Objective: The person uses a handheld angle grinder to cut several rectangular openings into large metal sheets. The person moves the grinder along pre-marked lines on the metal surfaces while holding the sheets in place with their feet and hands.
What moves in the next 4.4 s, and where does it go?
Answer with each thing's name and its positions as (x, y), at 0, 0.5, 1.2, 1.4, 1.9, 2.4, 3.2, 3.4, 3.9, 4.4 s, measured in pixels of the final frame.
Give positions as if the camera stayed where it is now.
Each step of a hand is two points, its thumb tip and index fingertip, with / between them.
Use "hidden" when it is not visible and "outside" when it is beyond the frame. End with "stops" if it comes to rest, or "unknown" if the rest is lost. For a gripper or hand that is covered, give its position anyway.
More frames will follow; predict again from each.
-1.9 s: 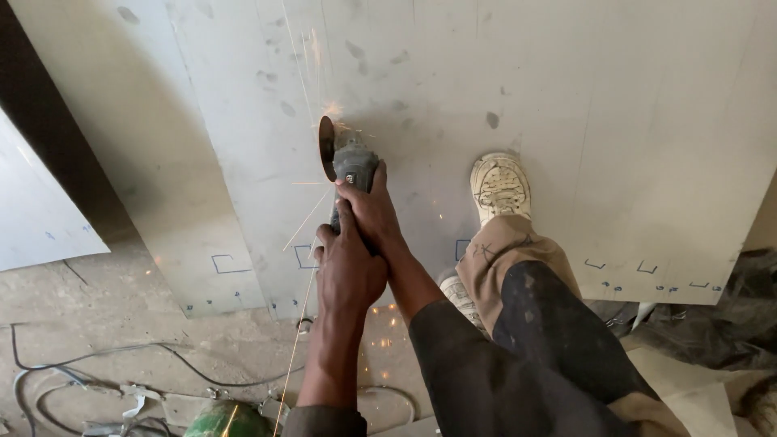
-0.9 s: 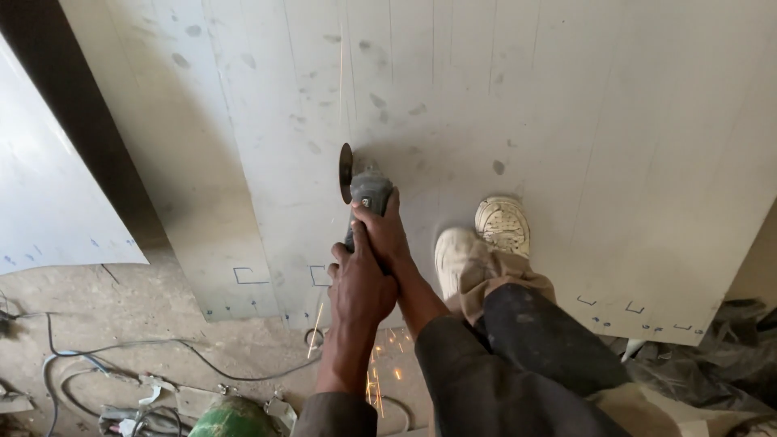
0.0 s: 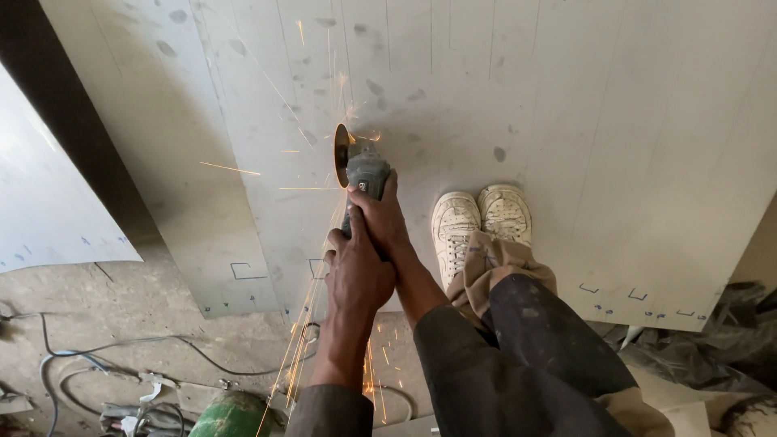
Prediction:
grey angle grinder: (365, 177) (367, 169) (368, 160) (367, 159) (365, 149) (360, 146) (345, 115) (346, 111) (357, 124) (353, 105)
left hand: (376, 269)/(350, 210) (377, 263)/(351, 204) (375, 258)/(351, 196) (374, 257)/(352, 196) (370, 253)/(346, 190) (368, 246)/(343, 182) (357, 218)/(326, 156) (363, 215)/(331, 151) (369, 220)/(341, 160) (363, 212)/(336, 149)
right hand: (336, 187)/(382, 167) (338, 182)/(384, 161) (337, 170)/(384, 150) (340, 173)/(389, 151) (336, 162)/(385, 141) (333, 155)/(382, 136) (306, 125)/(369, 111) (311, 125)/(370, 105) (327, 129)/(379, 118) (318, 116)/(374, 102)

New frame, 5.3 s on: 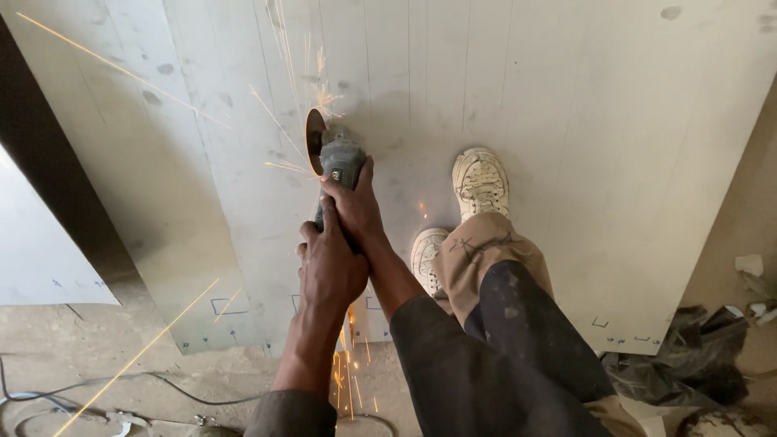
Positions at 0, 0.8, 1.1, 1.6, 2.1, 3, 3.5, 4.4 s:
grey angle grinder: (340, 163) (338, 149) (337, 145) (341, 148) (338, 138) (346, 127) (339, 107) (341, 124)
left hand: (349, 265)/(322, 201) (346, 252)/(319, 188) (347, 245)/(318, 182) (350, 246)/(325, 184) (349, 239)/(321, 176) (354, 216)/(328, 161) (354, 213)/(319, 148) (354, 224)/(322, 163)
right hand: (310, 175)/(362, 154) (302, 162)/(355, 143) (305, 158)/(359, 137) (311, 159)/(362, 139) (310, 149)/(362, 130) (310, 130)/(359, 125) (300, 109)/(357, 102) (310, 130)/(362, 122)

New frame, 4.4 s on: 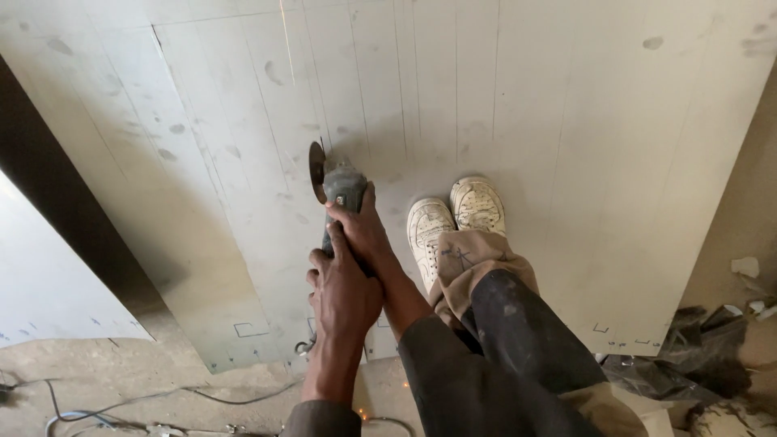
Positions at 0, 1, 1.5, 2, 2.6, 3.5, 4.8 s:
grey angle grinder: (344, 191) (336, 155) (339, 159) (338, 152) (335, 141) (333, 129) (323, 114)
left hand: (359, 284)/(328, 227) (349, 257)/(320, 196) (352, 255)/(324, 198) (351, 253)/(323, 192) (346, 244)/(317, 183) (347, 232)/(315, 171) (344, 213)/(310, 155)
right hand: (316, 200)/(363, 177) (305, 168)/(354, 146) (308, 170)/(359, 149) (308, 166)/(360, 141) (305, 155)/(357, 133) (305, 141)/(355, 119) (291, 129)/(346, 105)

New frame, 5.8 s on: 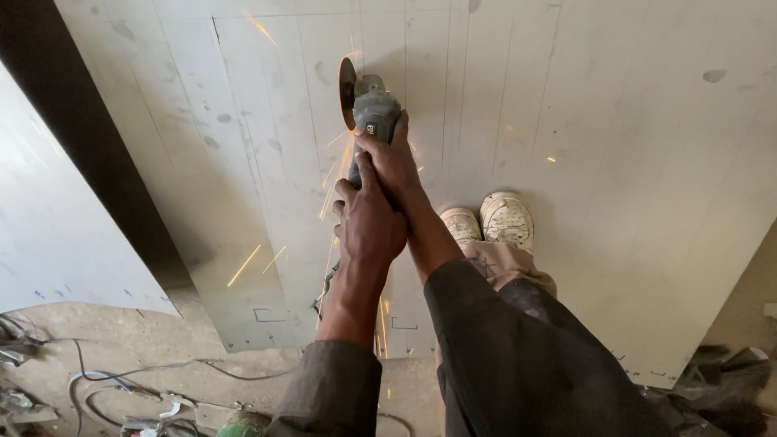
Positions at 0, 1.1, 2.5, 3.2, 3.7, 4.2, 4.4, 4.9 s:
grey angle grinder: (375, 115) (378, 101) (373, 81) (371, 68) (369, 61) stops
left hand: (384, 216)/(359, 156) (385, 205)/(360, 141) (380, 184)/(354, 120) (382, 175)/(354, 112) (380, 170)/(352, 104) (388, 168)/(352, 104) (382, 162)/(350, 102) (382, 164)/(349, 103)
right hand: (347, 130)/(397, 108) (345, 114)/(395, 96) (341, 94)/(397, 74) (338, 81)/(394, 62) (338, 72)/(395, 56) (332, 74)/(392, 51) stops

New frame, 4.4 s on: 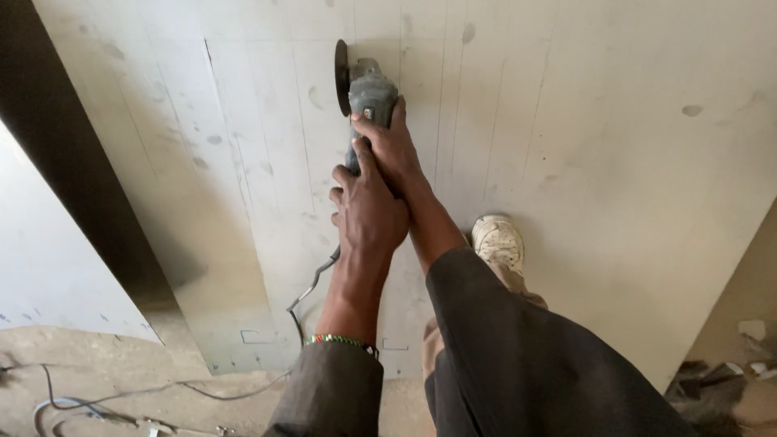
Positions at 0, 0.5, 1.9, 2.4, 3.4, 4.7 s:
grey angle grinder: (371, 100) (370, 100) (382, 253) (377, 428) outside outside
left hand: (384, 202)/(353, 142) (384, 204)/(351, 143) (406, 375)/(379, 294) outside outside outside
right hand: (336, 112)/(390, 92) (333, 113)/(391, 90) (357, 249)/(396, 217) (368, 410)/(385, 363) outside outside

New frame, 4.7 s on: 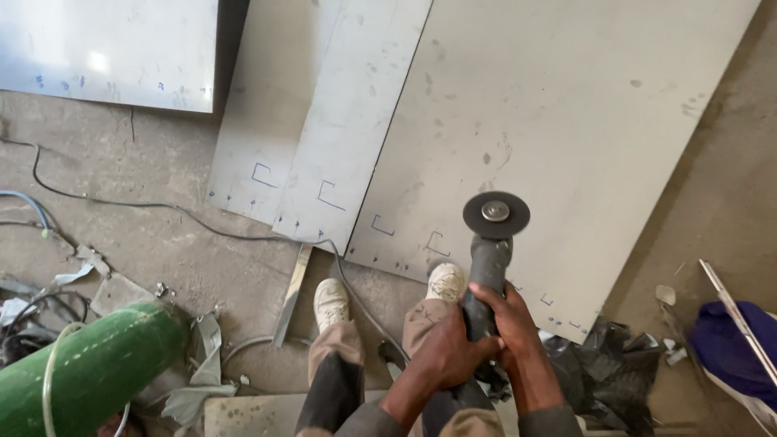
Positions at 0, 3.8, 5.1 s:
grey angle grinder: (488, 269) (528, 297) (425, 281)
large grey metal sheet: (540, 127) (412, 179) (390, 179)
left hand: (499, 342)/(476, 313) (281, 227)/(264, 230) (246, 273)/(249, 259)
right hand: (474, 285)/(474, 279) (537, 272)/(536, 292) (418, 290)/(414, 284)

